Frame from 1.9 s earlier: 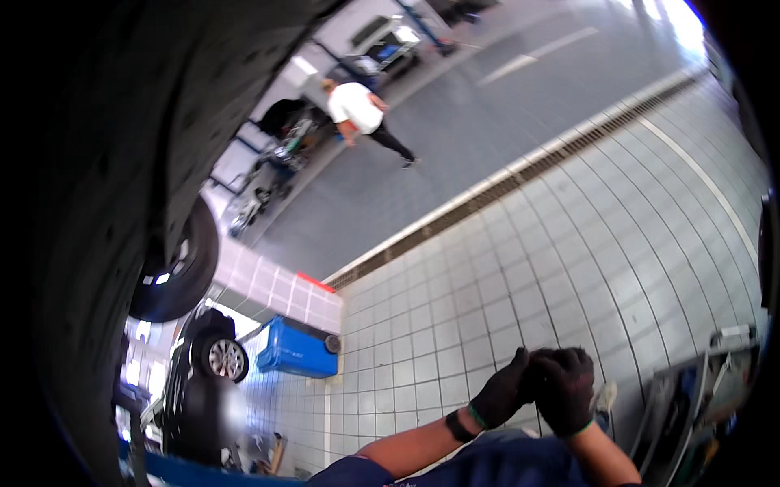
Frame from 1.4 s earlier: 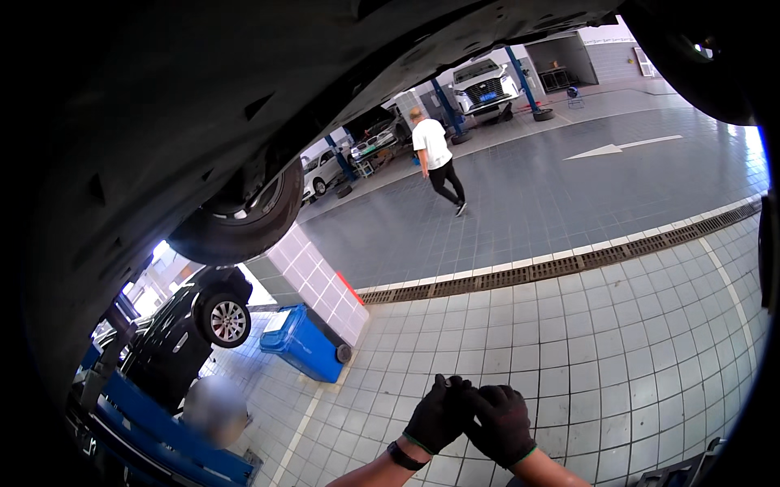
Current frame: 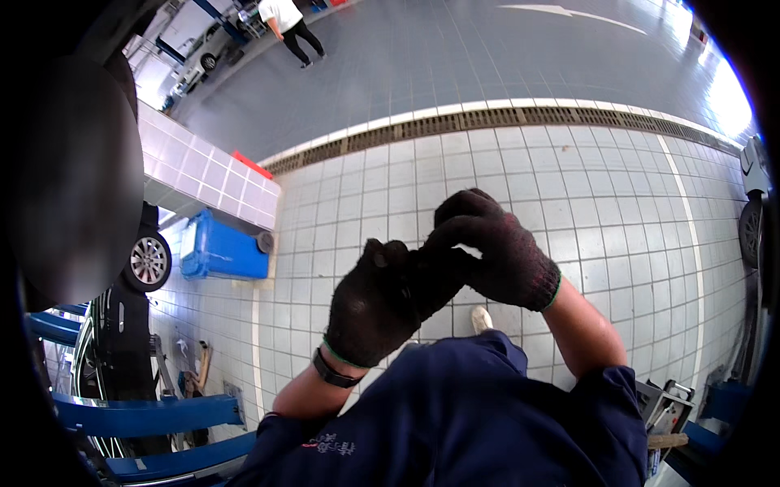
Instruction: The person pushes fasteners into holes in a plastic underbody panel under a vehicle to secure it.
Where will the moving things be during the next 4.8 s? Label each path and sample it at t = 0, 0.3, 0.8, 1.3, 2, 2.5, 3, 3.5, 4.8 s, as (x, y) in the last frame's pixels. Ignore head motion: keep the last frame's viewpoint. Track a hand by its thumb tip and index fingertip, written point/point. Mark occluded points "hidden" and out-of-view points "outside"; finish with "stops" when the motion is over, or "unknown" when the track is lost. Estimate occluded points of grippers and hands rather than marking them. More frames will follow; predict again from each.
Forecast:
metal bolt with washer: hidden (433, 239) (457, 211) (467, 94) hidden hidden hidden hidden hidden
left hand: (376, 242)/(398, 257) (405, 245)/(425, 247) (442, 226)/(443, 217) (424, 92)/(438, 101) unknown
right hand: (446, 254)/(438, 248) (441, 234)/(438, 233) (464, 227)/(469, 204) (486, 113)/(519, 91) unknown

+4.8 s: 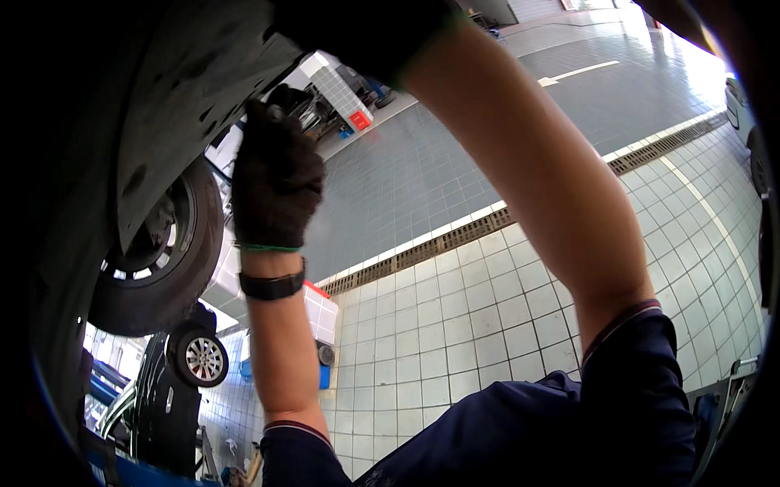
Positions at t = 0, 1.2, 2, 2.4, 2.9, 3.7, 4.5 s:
handful of small metal bolts: (275, 114) (405, 332) hidden hidden hidden hidden hidden
left hand: (248, 112)/(276, 103) (381, 316)/(394, 319) (396, 313)/(411, 306) (374, 329)/(374, 314) (225, 281)/(240, 277) (135, 220)/(130, 199) (123, 223)/(126, 197)
right hand: (263, 7)/(284, 1) (444, 336)/(435, 316) (419, 316)/(410, 308) (370, 308)/(360, 299) (250, 290)/(241, 275) (137, 194)/(138, 176) (123, 186)/(127, 171)

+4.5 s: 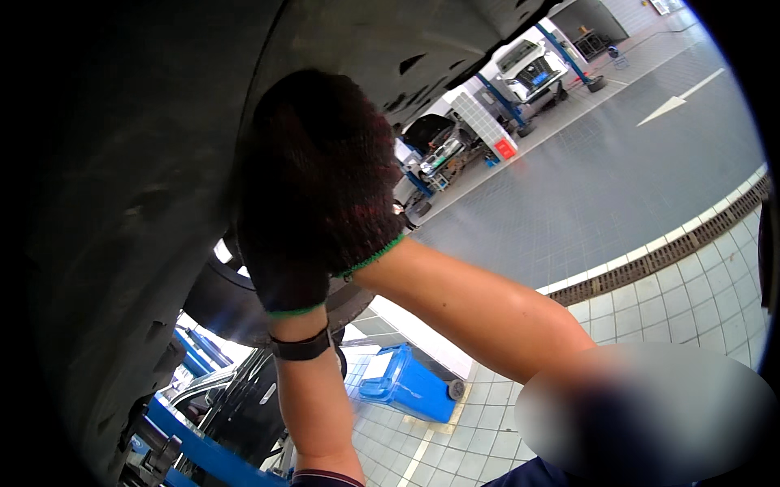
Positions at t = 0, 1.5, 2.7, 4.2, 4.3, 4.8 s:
left hand: (265, 196)/(274, 164) (392, 293)/(429, 282) (568, 364)/(610, 371) (697, 157)/(700, 171) (703, 132)/(706, 146) unknown
right hand: (279, 117)/(291, 99) (294, 173)/(305, 157) (599, 411)/(593, 395) (707, 169)/(706, 159) (714, 146)/(714, 137) unknown

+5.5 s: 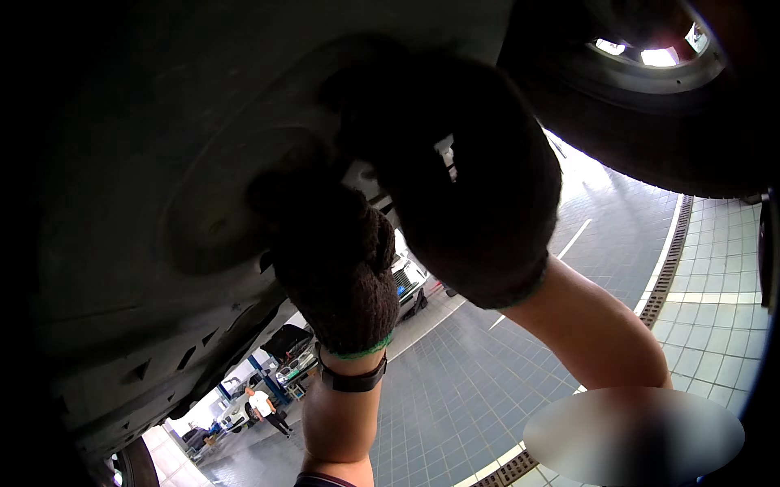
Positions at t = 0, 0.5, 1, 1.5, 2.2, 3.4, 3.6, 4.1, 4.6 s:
left hand: (280, 221)/(324, 170) (380, 209)/(338, 165) (368, 196)/(327, 161) (375, 194)/(331, 161) (361, 187)/(305, 157) (356, 174)/(315, 133) (372, 176)/(319, 145) (381, 171)/(328, 143) (442, 289)/(456, 288)
right hand: (392, 129)/(393, 87) (384, 130)/(385, 94) (384, 137)/(376, 101) (385, 162)/(366, 97) (337, 140)/(363, 149) (360, 187)/(377, 198) (299, 154)/(303, 178) (316, 102)/(309, 146) (458, 315)/(461, 304)

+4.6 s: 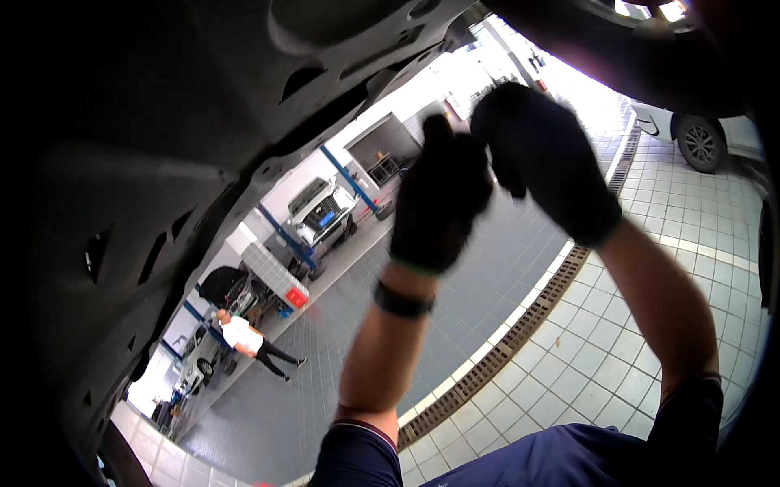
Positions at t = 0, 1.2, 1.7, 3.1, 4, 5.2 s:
metal bolt with washer: hidden (409, 450) hidden outside (99, 456) hidden
left hand: (436, 149)/(455, 143) (380, 469)/(405, 456) outside unknown
right hand: (479, 151)/(476, 145) (409, 444)/(409, 449) outside outside (106, 466)/(103, 458) unknown

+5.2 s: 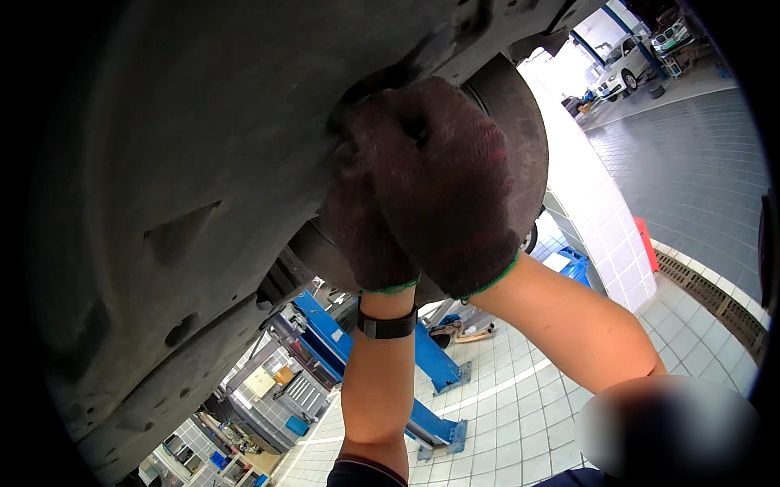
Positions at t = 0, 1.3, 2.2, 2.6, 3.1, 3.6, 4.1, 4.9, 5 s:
left hand: (402, 154)/(384, 151) (366, 162)/(376, 139) (373, 154)/(375, 140) (367, 166)/(384, 157) (356, 156)/(374, 144) (358, 148)/(376, 148) (353, 165)/(367, 146) (387, 172)/(382, 160) (387, 174)/(386, 161)
right hand: (358, 149)/(365, 122) (362, 149)/(366, 122) (371, 142)/(359, 111) (364, 153)/(366, 115) (368, 127)/(368, 110) (367, 151)/(377, 122) (362, 148)/(360, 140) (346, 141)/(350, 141) (344, 138)/(348, 142)

